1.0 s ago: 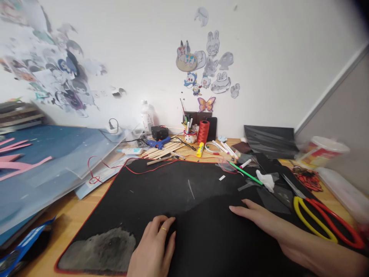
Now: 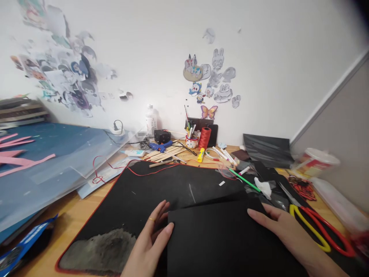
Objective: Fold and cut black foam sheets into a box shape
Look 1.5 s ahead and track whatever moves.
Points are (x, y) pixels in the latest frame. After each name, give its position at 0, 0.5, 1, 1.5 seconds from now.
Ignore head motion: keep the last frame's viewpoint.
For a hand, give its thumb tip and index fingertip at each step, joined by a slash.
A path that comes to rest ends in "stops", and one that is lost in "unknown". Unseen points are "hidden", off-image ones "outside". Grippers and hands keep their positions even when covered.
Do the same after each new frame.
black foam sheet: (219, 242) (231, 235) (241, 235) (241, 239)
left hand: (167, 219)/(165, 202) (182, 203)/(175, 188) (200, 214)/(197, 196) (199, 212)/(196, 201)
right hand: (246, 210)/(242, 211) (268, 208)/(260, 204) (276, 208)/(270, 201) (273, 214)/(277, 212)

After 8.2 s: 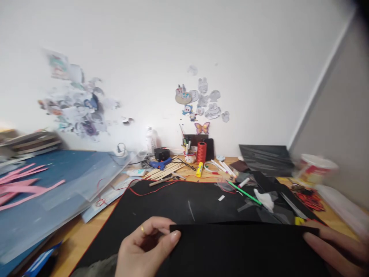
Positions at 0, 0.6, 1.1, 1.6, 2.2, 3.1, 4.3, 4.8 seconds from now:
black foam sheet: hidden (238, 253) (220, 238) (207, 218) (204, 217) (209, 208) (225, 264) outside

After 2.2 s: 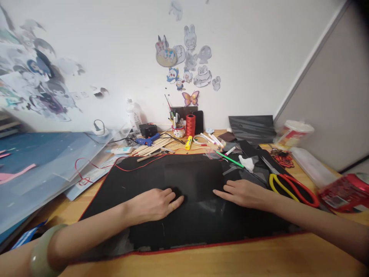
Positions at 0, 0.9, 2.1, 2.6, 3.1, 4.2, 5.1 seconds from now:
black foam sheet: (193, 182) (196, 173) (209, 214) (204, 225) (209, 218) (215, 227) (205, 233)
left hand: (172, 203)/(184, 198) (191, 192)/(190, 190) (169, 196)/(169, 194) (158, 202)/(159, 196) (153, 196)/(153, 192) unknown
right hand: (230, 193)/(216, 192) (240, 180)/(217, 183) (253, 187)/(243, 180) unknown

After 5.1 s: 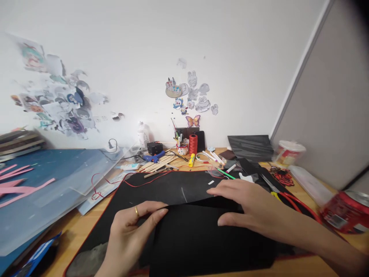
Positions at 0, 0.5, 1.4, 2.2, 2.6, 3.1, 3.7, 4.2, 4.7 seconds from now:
black foam sheet: (208, 239) (207, 235) (200, 230) (201, 238) (200, 233) (207, 228) (203, 210) (208, 229) (211, 229)
left hand: (163, 209)/(165, 209) (164, 208)/(166, 208) (165, 215)/(166, 215) (160, 219)/(159, 227) (164, 217)/(170, 201) (200, 221)/(207, 224) (168, 219)/(184, 215) (176, 212)/(183, 218) (181, 211)/(186, 218)
right hand: (219, 219)/(209, 194) (213, 209)/(219, 211) (214, 209)/(222, 215) (214, 216)/(222, 225) (221, 209)/(216, 215) (216, 217)/(216, 228) (245, 205)/(239, 205) (239, 204)/(239, 204) (239, 200)/(239, 202)

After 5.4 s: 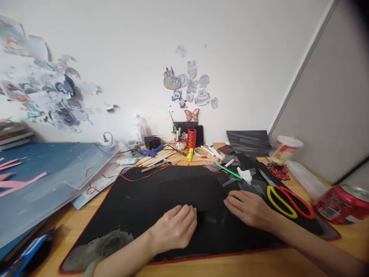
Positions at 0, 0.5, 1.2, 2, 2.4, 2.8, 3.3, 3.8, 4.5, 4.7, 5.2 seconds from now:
left hand: (194, 220)/(197, 213) (195, 223)/(194, 227) (196, 225)/(194, 227) (196, 223)/(196, 226) (188, 218)/(194, 224) (185, 217)/(190, 221) (184, 217)/(191, 224) (186, 217)/(192, 220) (192, 213)/(196, 211) (192, 212)/(194, 207) (192, 212)/(188, 189)
right hand: (232, 204)/(226, 204) (230, 211)/(226, 214) (233, 218)/(222, 214) (233, 218)/(223, 216) unknown

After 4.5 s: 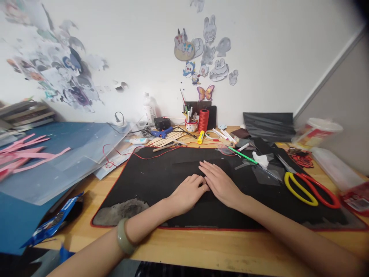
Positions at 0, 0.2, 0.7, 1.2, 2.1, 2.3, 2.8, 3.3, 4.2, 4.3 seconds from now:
left hand: (203, 191)/(207, 190) (202, 190)/(205, 186) (203, 190)/(199, 170) (205, 190)/(198, 170) (199, 181)/(200, 170) (199, 181)/(200, 169) (199, 178)/(199, 168) (198, 178)/(195, 166) (195, 181)/(186, 166) (195, 181)/(185, 165)
right hand: (208, 177)/(199, 168) (207, 180)/(197, 168) (201, 184)/(196, 168) (201, 179)/(197, 166) (200, 177)/(196, 166) (197, 179)/(193, 167) (196, 177)/(193, 166) (196, 178)/(193, 167) (214, 172)/(212, 162) (216, 171)/(214, 160)

